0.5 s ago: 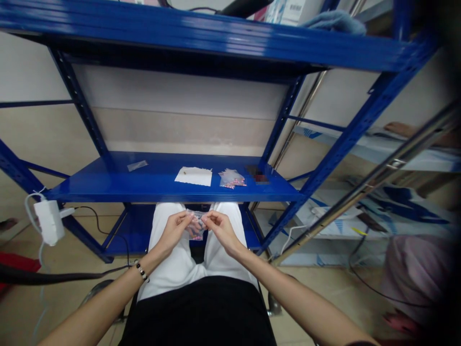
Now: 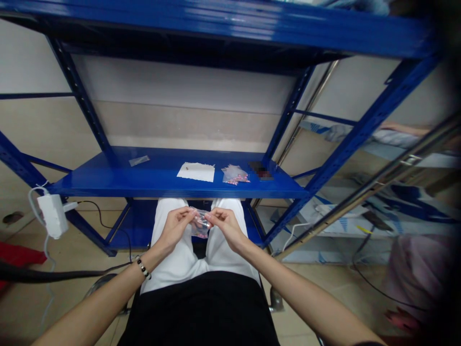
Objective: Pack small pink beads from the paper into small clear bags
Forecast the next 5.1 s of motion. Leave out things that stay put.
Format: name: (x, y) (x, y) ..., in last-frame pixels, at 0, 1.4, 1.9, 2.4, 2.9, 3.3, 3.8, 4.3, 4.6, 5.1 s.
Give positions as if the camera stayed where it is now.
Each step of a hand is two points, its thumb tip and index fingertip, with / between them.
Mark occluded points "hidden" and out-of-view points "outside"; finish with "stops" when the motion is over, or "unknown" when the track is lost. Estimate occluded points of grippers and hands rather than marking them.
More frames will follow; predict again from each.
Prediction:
small clear zip bag with pink beads: (200, 223) (203, 231) (218, 213) (236, 168) stops
small clear zip bag: (139, 161) (139, 161) (139, 161) (139, 161) (139, 161) (139, 161) (148, 165) (178, 203) (164, 201) (177, 204)
left hand: (198, 211)/(200, 215) (204, 217)/(204, 225) (204, 219)/(208, 225) (202, 221)/(203, 231) unknown
right hand: (206, 213)/(208, 221) (206, 216)/(207, 221) (223, 199)/(223, 206) (242, 162)/(240, 163) (201, 160)/(197, 158) (148, 164)/(148, 156) (155, 169)/(155, 162) (186, 212)/(175, 197) (187, 178)/(181, 173) (187, 166)/(188, 163)

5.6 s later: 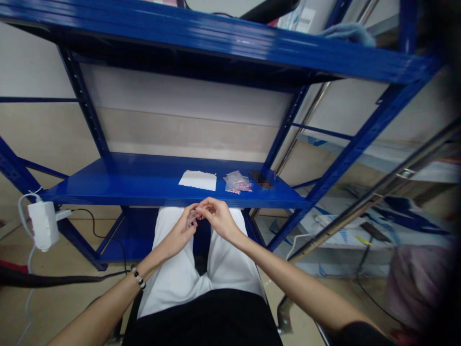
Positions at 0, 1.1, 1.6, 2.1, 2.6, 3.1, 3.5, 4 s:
small clear zip bag: (192, 217) (200, 233) (203, 235) (207, 230) (207, 233) (207, 239) (210, 237) (207, 243)
left hand: (198, 223)/(199, 204) (208, 234)/(212, 232) (213, 237)/(212, 241) (211, 234)/(215, 234) (208, 228)/(208, 227) (203, 220)/(205, 226) (203, 220)/(205, 224) (206, 225)/(206, 229)
right hand: (197, 206)/(196, 208) (207, 229)/(207, 229) (207, 229)/(204, 233) (211, 222)/(210, 225) (211, 222)/(211, 223) (210, 226)/(210, 217) (214, 222)/(215, 217) (211, 223)/(209, 229)

